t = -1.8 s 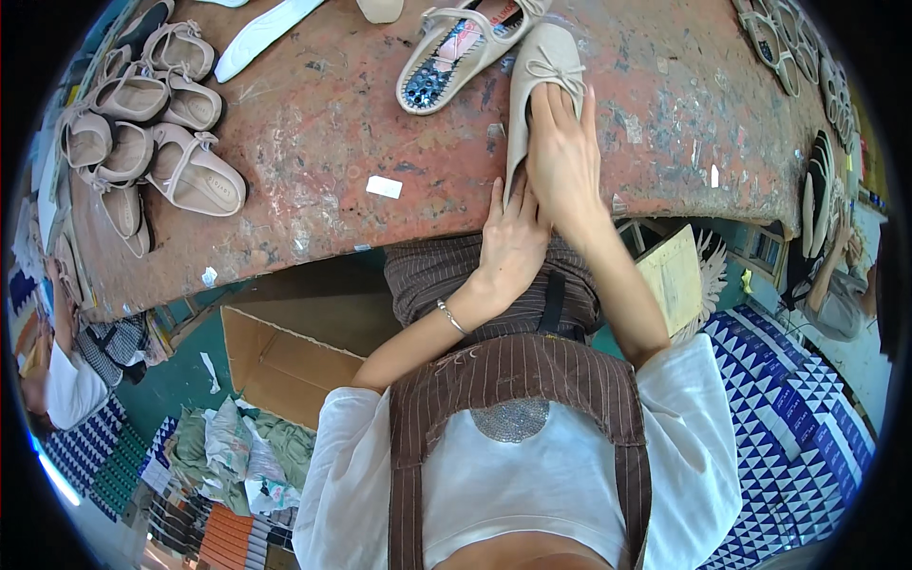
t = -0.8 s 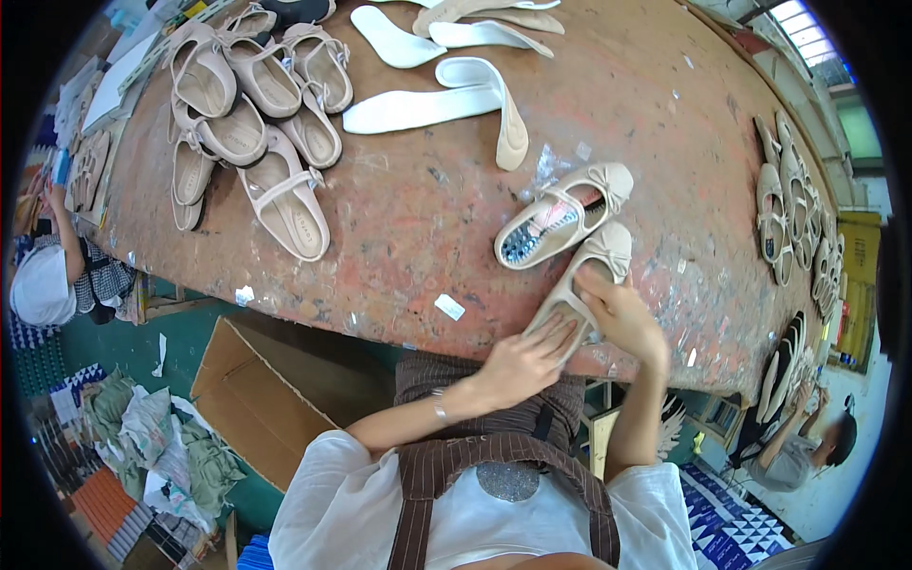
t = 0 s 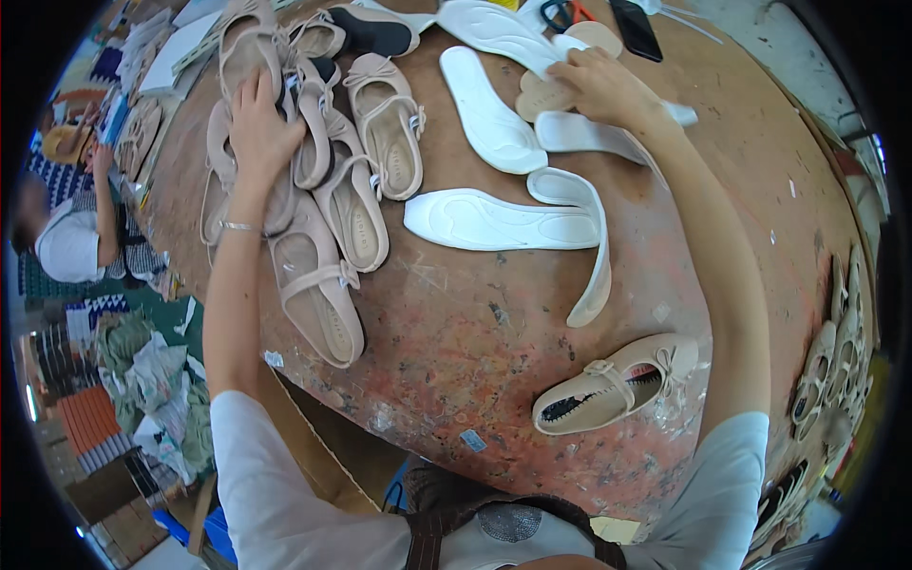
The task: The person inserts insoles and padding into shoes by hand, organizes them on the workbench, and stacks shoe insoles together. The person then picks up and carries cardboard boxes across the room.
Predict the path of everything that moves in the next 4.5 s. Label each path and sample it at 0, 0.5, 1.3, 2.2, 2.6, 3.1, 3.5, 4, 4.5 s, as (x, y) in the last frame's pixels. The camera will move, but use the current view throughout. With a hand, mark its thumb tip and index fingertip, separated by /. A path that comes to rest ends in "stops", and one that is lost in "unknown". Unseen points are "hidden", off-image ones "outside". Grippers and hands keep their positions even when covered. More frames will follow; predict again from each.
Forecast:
beige shoe with bow and strap: (252, 64) (269, 103) hidden hidden hidden hidden hidden hidden hidden
beige shoe with bow and strap: (616, 385) (616, 385) (616, 385) (616, 385) (527, 429) (523, 429) (523, 430) (552, 427) (587, 404)
beige insole with white underside: hidden (730, 312) (711, 438) (655, 490) (562, 458) (549, 441) (553, 443) (569, 429) (574, 434)
left hand: (293, 110)/(261, 69) (443, 81)/(438, 52) (525, 12)/(520, 28) (483, 455)/(488, 443) (494, 437)/(473, 396) (495, 426)/(479, 399) (479, 401)/(478, 395) (497, 441)/(487, 443) (553, 469)/(568, 439)
right hand: (585, 98)/(554, 70) (722, 234)/(693, 199) (746, 410)/(733, 374) (669, 495)/(676, 463) (543, 462)/(539, 453) (521, 449)/(514, 439) (519, 455)/(495, 430) (606, 430)/(618, 412) (565, 456)/(574, 436)

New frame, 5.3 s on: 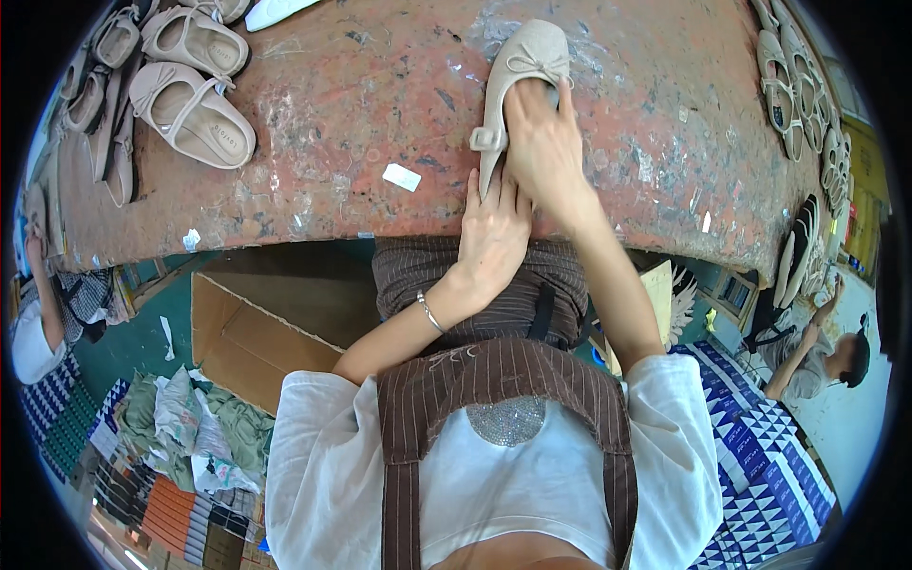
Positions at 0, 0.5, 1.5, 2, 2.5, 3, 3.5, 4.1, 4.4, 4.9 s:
beige shoe with bow and strap: (519, 100) (522, 103) (443, 75) (95, 60) (104, 78) stops
beige insole with white underside: hidden hidden hidden hidden hidden hidden hidden (138, 40) outside (344, 76)
left hand: (521, 211)/(518, 169) (525, 208)/(521, 161) (440, 192)/(429, 145) (122, 55)/(102, 46) outside unknown
right hand: (523, 126)/(521, 99) (530, 140)/(533, 86) (544, 46)/(514, 47) outside outside outside outside unknown

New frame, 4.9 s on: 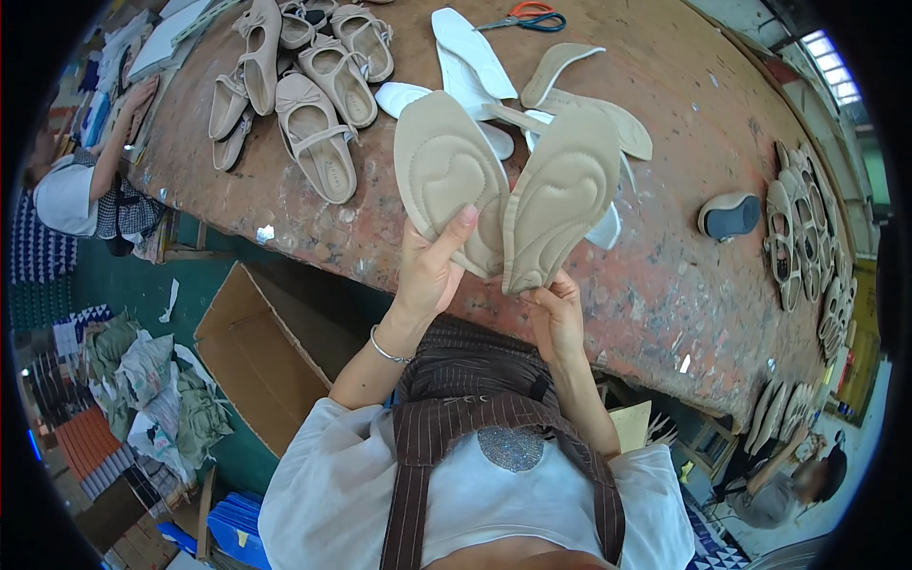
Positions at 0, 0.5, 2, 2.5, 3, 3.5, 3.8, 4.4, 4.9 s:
beige insole with white underside: (450, 182) (445, 221) (351, 202) (338, 198) (337, 226) (317, 231) (338, 229) (365, 214) (419, 263)
beige insole with white underside: (559, 197) (556, 236) (354, 196) (341, 191) hidden hidden hidden hidden hidden
beige insole with white underside: (475, 51) (475, 51) (466, 38) (457, 67) (353, 177) (328, 205) (343, 205) hidden hidden
beige insole with white underside: (413, 103) (413, 103) (413, 103) (413, 103) (413, 103) (423, 121) (449, 146) (376, 204) hidden
beige insole with white underside: (604, 225) (604, 225) (604, 225) (604, 225) (604, 225) (604, 225) (604, 225) (575, 197) (439, 241)
left hand: (466, 212)/(460, 164) (457, 264)/(462, 225) (350, 193)/(360, 171) (343, 188)/(351, 166) (290, 209)/(361, 183) (291, 219)/(345, 173) (312, 221)/(362, 174) (380, 210)/(380, 187) (404, 253)/(434, 233)
right hand: (526, 293)/(524, 263) (528, 316)/(519, 291) (482, 70)/(490, 61) (438, 125)/(438, 126) (397, 120)/(387, 116) (443, 152)/(448, 139) (478, 174)/(467, 162) (549, 211)/(554, 181) (437, 262)/(444, 216)

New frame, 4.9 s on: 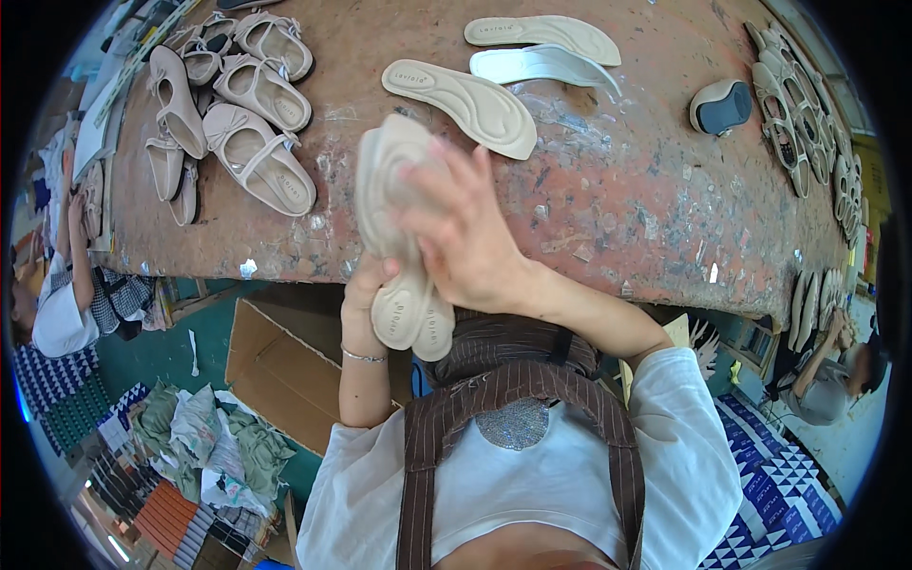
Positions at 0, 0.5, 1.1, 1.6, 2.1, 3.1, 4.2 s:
beige insole with white underside: (402, 249) (377, 263) (354, 229) (371, 195) (350, 202) (397, 209) (390, 236)
beige insole with white underside: (460, 104) (464, 193) hidden hidden hidden hidden hidden
beige insole with white underside: (546, 66) (546, 66) (568, 75) (375, 183) (346, 192) hidden hidden
beige insole with white underside: (544, 34) (544, 34) (544, 34) (544, 34) (543, 34) (454, 177) (441, 200)
left hand: (379, 247)/(409, 211) (381, 310)/(379, 212) (345, 246)/(363, 187) (385, 213)/(380, 164) (363, 218)/(353, 174) (433, 224)/(411, 165) (398, 232)/(408, 184)
right hand: (416, 246)/(403, 197) (495, 201)/(476, 173) (490, 77)/(516, 80) (444, 261)/(424, 194) (547, 32)/(541, 36) (450, 251)/(454, 174) (458, 266)/(489, 163)

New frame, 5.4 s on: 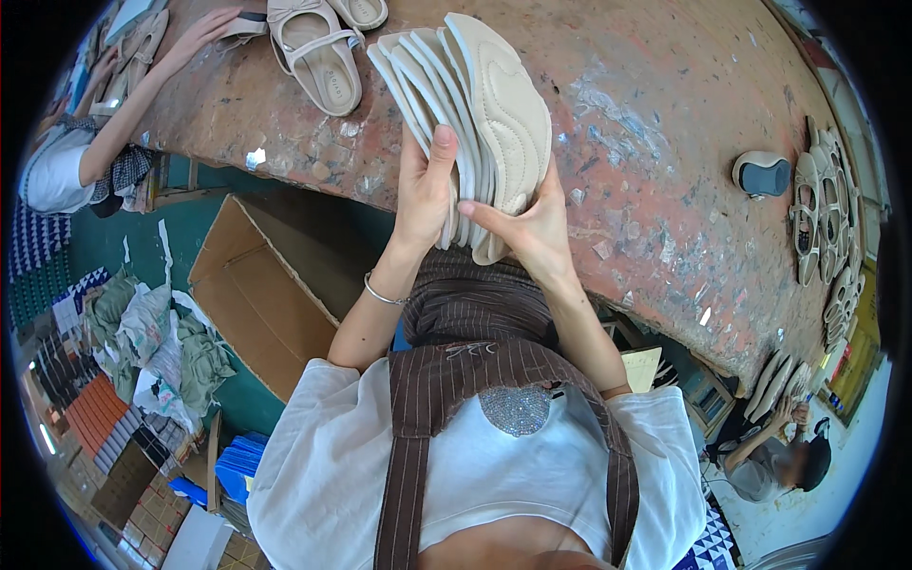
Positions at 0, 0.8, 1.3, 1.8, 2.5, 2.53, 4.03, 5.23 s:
beige insole with white underside: (463, 140) (500, 67) hidden outside outside outside hidden hidden
cardboard box with torn rim and print: hidden hidden hidden hidden hidden hidden (429, 438) (397, 494)
plain open cardboard box: (264, 292) (264, 292) (264, 292) (264, 292) (264, 292) (264, 292) (264, 292) (258, 377)
left hand: (436, 125)/(446, 97) (538, 152)/(503, 99) unknown
right hand: (470, 203)/(517, 137) (476, 178)/(551, 104) (601, 165)/(609, 141) (642, 158)/(660, 141) (684, 110)/(690, 109) (661, 113)/(673, 110) (537, 116)/(541, 84) (264, 298)/(256, 289)

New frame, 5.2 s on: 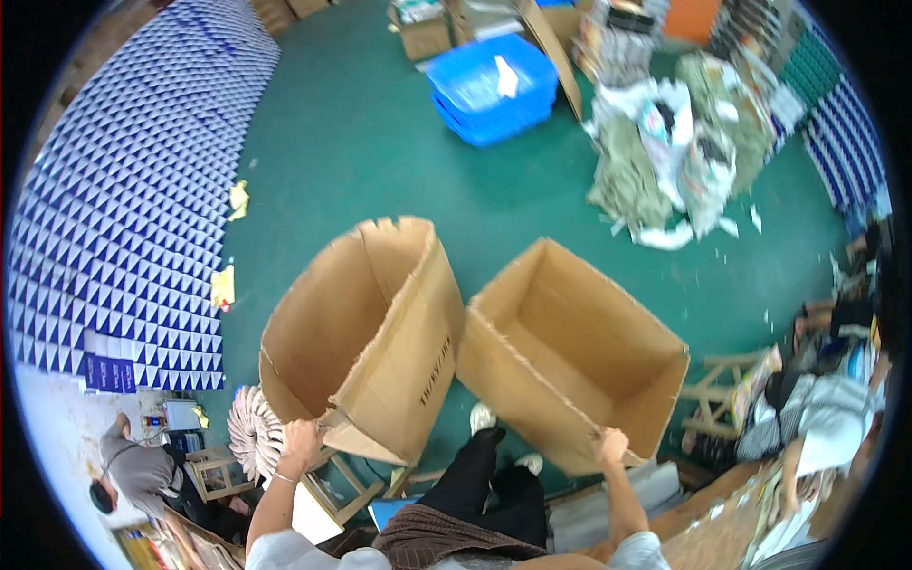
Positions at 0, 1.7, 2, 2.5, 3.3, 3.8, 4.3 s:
cardboard box with torn rim and print: (365, 342) (256, 78) (261, 25) (273, 7) outside outside outside
plain open cardboard box: (570, 356) (393, 7) outside outside outside outside outside
left hand: (329, 431)/(316, 432) (276, 71)/(269, 74) (270, 24)/(265, 23) outside outside stops
right hand: (589, 436)/(599, 436) outside outside outside (332, 4)/(337, 3) outside/(333, 1) outside

